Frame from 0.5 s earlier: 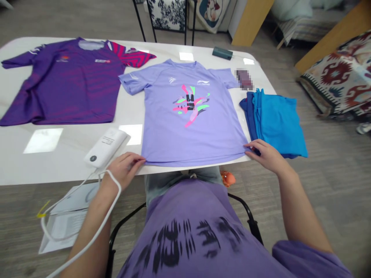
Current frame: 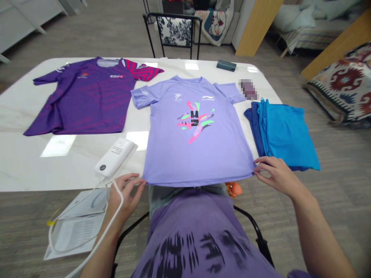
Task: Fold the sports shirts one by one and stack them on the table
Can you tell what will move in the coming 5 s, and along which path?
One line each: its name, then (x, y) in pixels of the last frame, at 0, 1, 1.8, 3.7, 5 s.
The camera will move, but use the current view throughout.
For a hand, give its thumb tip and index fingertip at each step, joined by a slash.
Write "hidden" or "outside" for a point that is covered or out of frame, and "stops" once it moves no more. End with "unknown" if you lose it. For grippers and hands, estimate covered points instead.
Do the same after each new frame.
lavender sports shirt: (194, 130) (192, 129) (192, 129) (204, 133) (198, 132)
left hand: (143, 185)/(143, 181) (153, 89)/(143, 86) (171, 161)/(165, 144) (199, 174)/(200, 171) (188, 168)/(187, 144)
right hand: (257, 173)/(255, 171) (214, 87)/(223, 83) (222, 139)/(231, 127) (198, 85)/(203, 81) (170, 76)/(171, 76)

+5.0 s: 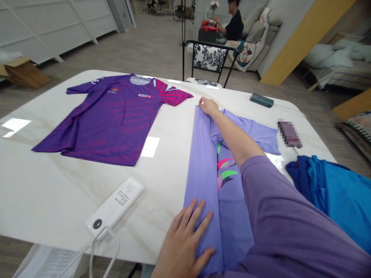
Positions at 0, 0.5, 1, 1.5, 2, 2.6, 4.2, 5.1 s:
lavender sports shirt: (221, 178) (230, 179) (235, 186) (236, 187) (229, 182) (227, 179) (216, 186) (222, 180)
left hand: (209, 249)/(214, 213) (209, 249)/(217, 216) (212, 253)/(221, 222) (213, 256)/(215, 222) (222, 130)/(217, 122) (215, 117)/(206, 109) unknown
right hand: (200, 104)/(201, 104) (227, 127)/(230, 126) (238, 130)/(243, 123) (240, 158)/(239, 155) (228, 155)/(230, 137) (250, 178)/(253, 150) outside/(229, 270) (250, 263)/(249, 259)

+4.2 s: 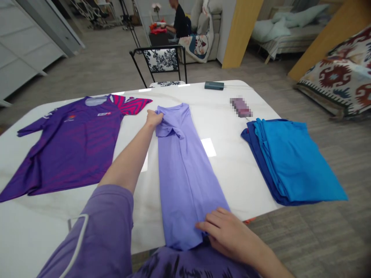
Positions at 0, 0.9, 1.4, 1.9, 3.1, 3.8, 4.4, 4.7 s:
lavender sports shirt: (184, 170) (193, 159) (191, 167) (189, 167) (188, 169) (189, 174) (189, 180) (192, 201)
right hand: (211, 231)/(197, 228) (217, 217)/(214, 215) (218, 221)/(209, 203) (206, 211)/(206, 195) (201, 201)/(203, 175) (202, 189)/(201, 165) (234, 222)/(215, 221) (246, 260)/(228, 262)

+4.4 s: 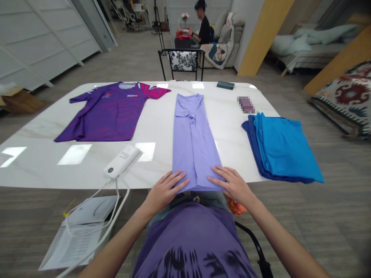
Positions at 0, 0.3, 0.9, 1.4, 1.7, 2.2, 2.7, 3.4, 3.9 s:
lavender sports shirt: (194, 143) (194, 151) (193, 138) (193, 142) (194, 140) (193, 137) (315, 119) (283, 146) (289, 143)
left hand: (178, 190)/(190, 180) (178, 204)/(192, 196) (178, 107)/(178, 115) (188, 119)/(189, 114) (183, 117)/(179, 112) (190, 111)/(182, 111) (332, 99)/(307, 64) (292, 162)/(289, 138) (200, 130)/(192, 120)
right hand: (223, 185)/(208, 178) (227, 200)/(214, 198) (210, 111)/(208, 114) (201, 119)/(203, 113) (205, 120)/(213, 115) (207, 115)/(210, 112) outside (284, 132)/(285, 127) (256, 127)/(259, 120)

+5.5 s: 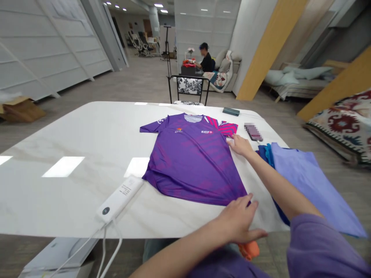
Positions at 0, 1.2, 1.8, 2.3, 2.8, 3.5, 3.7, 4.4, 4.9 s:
dark purple and pink sports shirt: (192, 158) (197, 164) (197, 164) (193, 171) (195, 174) (186, 174) (187, 176) (190, 171) (190, 163)
white power bank with cable: (119, 198) (102, 187) (93, 181) stops
left hand: (269, 237)/(260, 202) (117, 179)/(106, 169) (156, 212)/(158, 190) (152, 143)/(152, 138) (146, 126)/(145, 127) (172, 138)/(166, 132) (170, 140)/(165, 134) (173, 130)/(167, 124) (162, 202)/(157, 182)
right hand: (226, 141)/(230, 137) (229, 195)/(227, 174) (224, 196)/(223, 174) (236, 137)/(239, 139) unknown

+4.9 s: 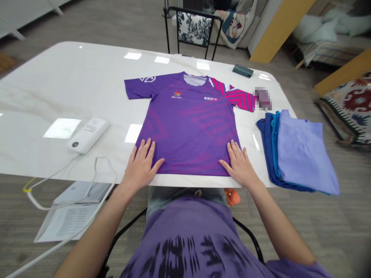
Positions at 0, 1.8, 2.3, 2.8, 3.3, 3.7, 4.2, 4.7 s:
dark purple and pink sports shirt: (190, 124) (188, 127) (205, 135) (203, 133) (201, 133) (199, 132) stops
left hand: (161, 158)/(155, 141) (160, 162)/(159, 161) (175, 151)/(176, 142) (175, 154)/(172, 135) (177, 150)/(176, 130) (181, 151)/(176, 128) (184, 159)/(184, 136) (233, 168)/(234, 160)
right hand: (221, 161)/(229, 141) (189, 51)/(189, 60) (208, 93)/(213, 84) (190, 85)/(192, 81) (184, 74)/(187, 72) (183, 70)/(184, 71) (176, 83)/(178, 77) (250, 90)/(252, 90)

